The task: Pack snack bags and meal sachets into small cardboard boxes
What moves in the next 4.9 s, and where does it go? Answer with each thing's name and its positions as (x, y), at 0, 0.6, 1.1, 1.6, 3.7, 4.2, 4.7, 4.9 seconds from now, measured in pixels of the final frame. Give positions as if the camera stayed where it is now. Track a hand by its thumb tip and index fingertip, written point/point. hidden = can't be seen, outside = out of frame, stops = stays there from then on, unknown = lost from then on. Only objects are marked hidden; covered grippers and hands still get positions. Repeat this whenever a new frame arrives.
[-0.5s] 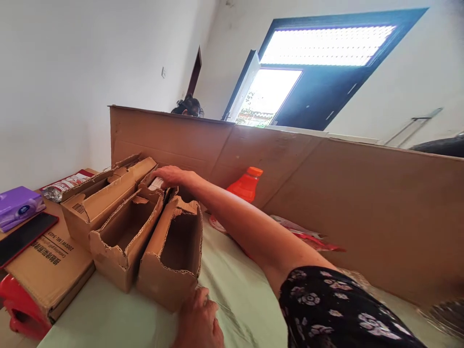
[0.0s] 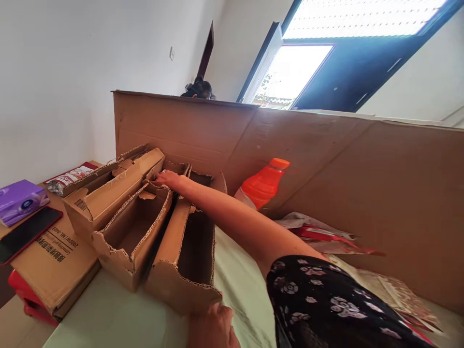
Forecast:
purple tissue pack: hidden hidden hidden (377, 334) (389, 347) stops
purple tissue pack with white end: hidden hidden (174, 171) (174, 171) hidden outside (432, 322) (416, 325)
left hand: (229, 336)/(234, 323) (229, 336)/(234, 324) (220, 314)/(232, 313) (218, 312)/(230, 308) (219, 309)/(228, 303) (219, 305)/(228, 301) (223, 325)/(236, 319) outside
right hand: (158, 191)/(154, 186) (170, 183)/(160, 181) unknown

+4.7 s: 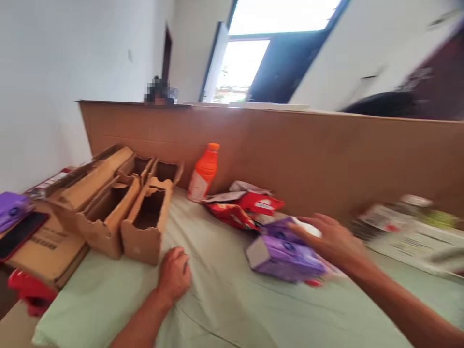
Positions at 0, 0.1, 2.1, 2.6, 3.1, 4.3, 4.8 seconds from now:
purple tissue pack with white end: (290, 230) (280, 232) (290, 226) stops
white meal sachet with brown squares: hidden hidden hidden (270, 182) (271, 202) stops
left hand: (184, 269)/(192, 263) (194, 284)/(202, 276) unknown
right hand: (281, 218)/(285, 222) (269, 231)/(266, 229) (152, 271)/(149, 277) (151, 268)/(148, 272) (154, 274)/(152, 284) stops

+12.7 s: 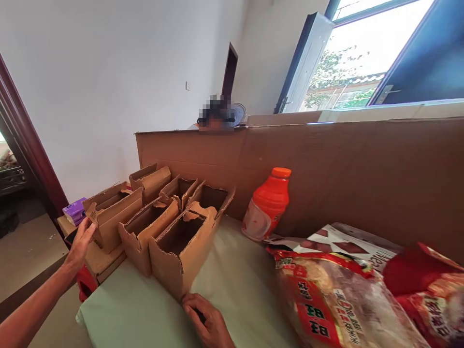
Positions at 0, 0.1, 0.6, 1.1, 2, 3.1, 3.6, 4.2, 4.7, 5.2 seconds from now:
long cardboard box with torn flaps: (183, 249) (183, 249) (183, 249) (183, 249) (194, 243) outside outside outside hidden outside
long cardboard box with folded flap: (116, 215) (120, 211) (134, 205) (159, 202) stops
left hand: (94, 220)/(94, 214) (99, 221)/(98, 215) (140, 178)/(139, 172) (163, 170)/(158, 167) (192, 238)/(199, 220) outside outside outside outside outside
right hand: (185, 304)/(183, 317) (186, 304)/(184, 317) (187, 305)/(184, 317) (187, 303)/(186, 314) (189, 289)/(182, 290) unknown

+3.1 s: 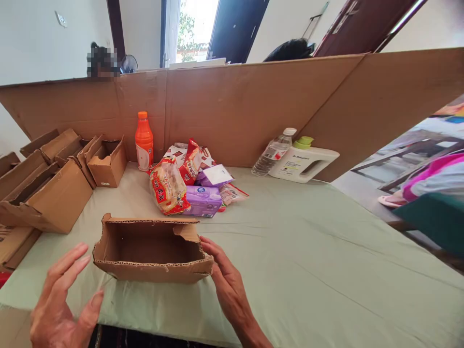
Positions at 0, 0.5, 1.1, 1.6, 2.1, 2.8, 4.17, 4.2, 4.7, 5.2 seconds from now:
clear and red rice cracker bag: (168, 187) (168, 187) (168, 187) (168, 187) (168, 187) (166, 158) (173, 247) (173, 247) (193, 239) (193, 239)
long cardboard box with torn flaps: (154, 251) (170, 262) (161, 249) (186, 249) (190, 248) (186, 253) (193, 248) (193, 247) (191, 243) (200, 244)
left hand: (93, 286)/(90, 257) (109, 278)/(129, 277) (123, 252)/(133, 240) (141, 256)/(147, 231) (163, 259)/(155, 231) (159, 265)/(153, 230) (150, 265)/(153, 225) (150, 263)/(153, 225) (129, 262)/(129, 235) (154, 257)/(159, 238)
right hand: (207, 256)/(196, 245) (237, 264)/(222, 252) (187, 268)/(176, 248) (220, 233)/(214, 216) (234, 205)/(226, 206) (181, 165)/(190, 175) (198, 241)/(198, 249) (198, 241)/(198, 250) (260, 227)/(243, 218) (255, 265)/(227, 237)

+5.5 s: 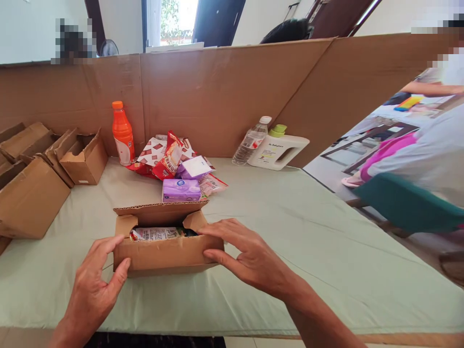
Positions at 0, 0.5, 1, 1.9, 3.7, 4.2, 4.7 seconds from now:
long cardboard box with torn flaps: (167, 242) (161, 235) (151, 236) (161, 239) (348, 162) (299, 162) (299, 162)
small open cardboard box: (83, 159) (83, 159) (83, 159) (83, 159) (83, 159) (83, 159) (89, 170)
left hand: (123, 255)/(123, 235) (121, 266)/(130, 260) (126, 255)/(126, 245) (126, 246)/(133, 236) unknown
right hand: (207, 245)/(195, 232) (206, 244)/(185, 247) (202, 226)/(185, 220) (187, 274)/(162, 226) (355, 156)/(367, 154) unknown

